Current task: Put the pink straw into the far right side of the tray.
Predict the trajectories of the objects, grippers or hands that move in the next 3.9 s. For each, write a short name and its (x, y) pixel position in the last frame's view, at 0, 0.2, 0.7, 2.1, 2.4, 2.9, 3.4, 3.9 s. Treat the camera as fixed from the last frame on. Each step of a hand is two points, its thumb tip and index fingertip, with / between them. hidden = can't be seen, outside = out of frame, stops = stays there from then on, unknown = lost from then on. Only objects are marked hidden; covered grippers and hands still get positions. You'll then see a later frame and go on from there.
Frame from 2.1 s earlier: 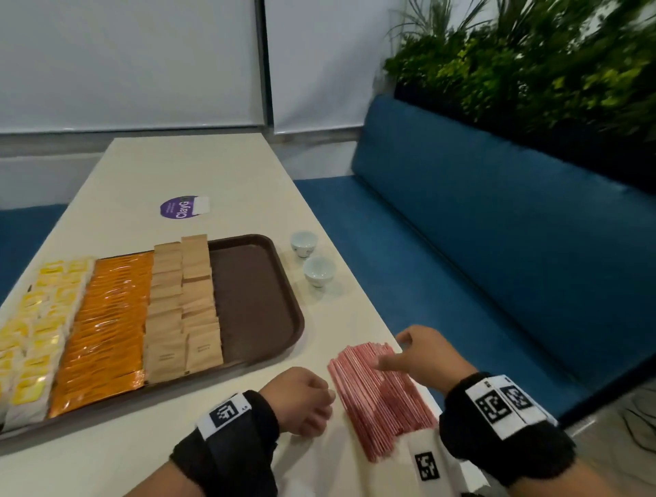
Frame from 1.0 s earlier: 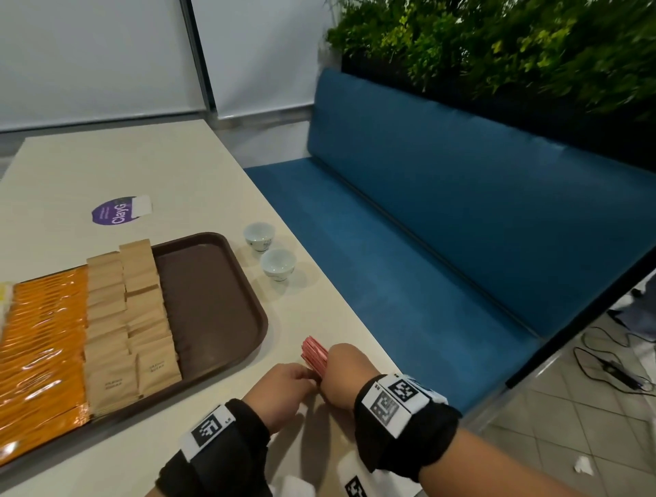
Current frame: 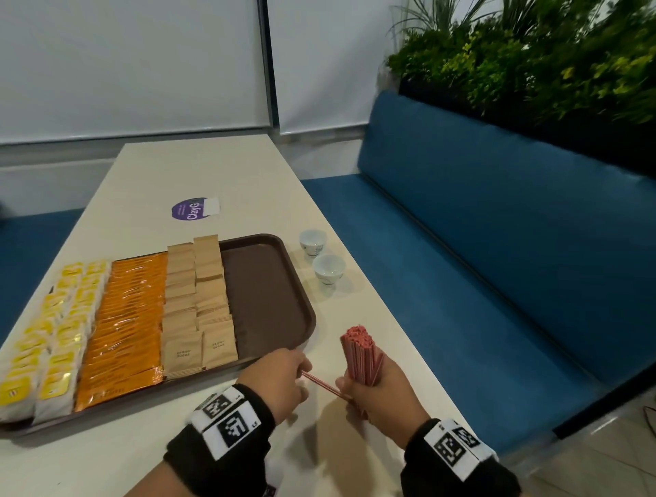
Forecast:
bundle of pink straws: (361, 364) (365, 359) (347, 364) (316, 370) (316, 371) (317, 340) (308, 330) (274, 317)
left hand: (307, 380)/(314, 355) (301, 377)/(315, 361) (292, 374)/(298, 366) (306, 406)/(315, 390) (304, 396)/(309, 386) (294, 342)/(301, 336) (307, 315)/(269, 272) (302, 308)/(296, 281)
right hand: (338, 381)/(344, 369) (340, 367)/(346, 349) (330, 383)/(332, 360) (318, 391)/(331, 370) (324, 386)/(331, 373) (311, 357)/(316, 359) (286, 350)/(287, 342) (260, 348)/(245, 338)

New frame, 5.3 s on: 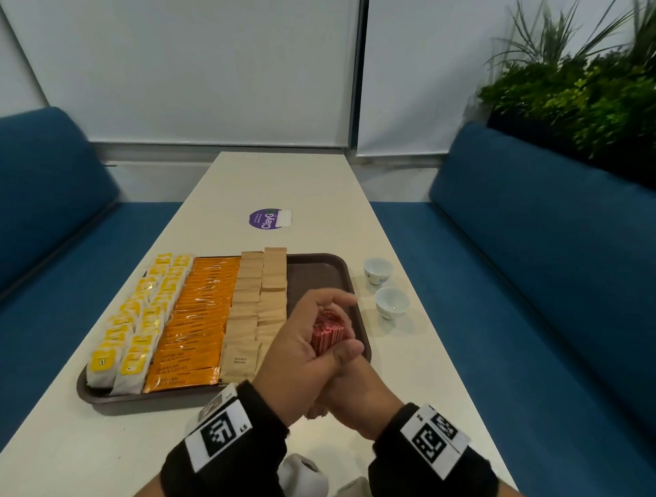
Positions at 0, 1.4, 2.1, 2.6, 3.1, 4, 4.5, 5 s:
bundle of pink straws: (328, 336) (311, 292) (312, 305) (319, 305) (315, 292) (315, 297) stops
left hand: (375, 352)/(355, 302) (256, 369)/(265, 361) (241, 375)/(255, 373) (283, 319)/(288, 312) (313, 323)/(311, 313) (325, 345)/(328, 338) (321, 346)/(331, 335) (324, 341)/(325, 333)
right hand: (293, 383)/(295, 370) (299, 301)/(310, 300) (292, 306)/(325, 292) (329, 292)/(341, 290) (327, 316)/(326, 314) (328, 281)/(322, 277) (324, 279)/(317, 274) (322, 279)/(321, 277)

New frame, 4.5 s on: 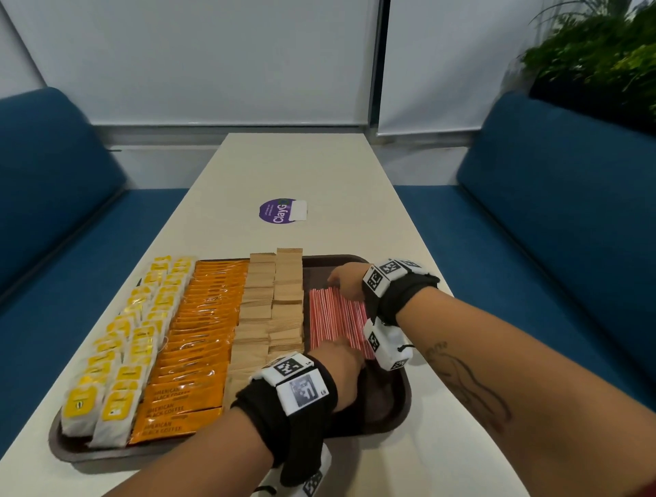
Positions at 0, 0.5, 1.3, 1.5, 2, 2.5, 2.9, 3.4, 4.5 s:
bundle of pink straws: (337, 320) (336, 318) (336, 344) stops
brown tray with packets: (238, 341) (238, 341) (238, 341) (238, 341) (242, 344) (256, 314) (263, 290) stops
small white cup: (412, 278) (412, 278) (412, 278) (412, 278) (412, 278) (412, 278) (412, 278) (412, 278) (416, 254)
left hand: (347, 379)/(359, 361) (350, 374)/(351, 360) (234, 369)/(250, 363) (147, 439)/(174, 409) (127, 431)/(151, 419) (158, 380)/(167, 377) (173, 352)/(179, 351) (370, 284)/(365, 255) (424, 326)/(418, 289)
right hand: (348, 289)/(338, 281) (346, 288)/(344, 284) (351, 360)/(337, 321) (344, 455)/(333, 423) (364, 426)/(354, 416) (364, 374)/(357, 369) (359, 338)/(355, 334) (415, 319)/(427, 287) (412, 274)/(410, 242)

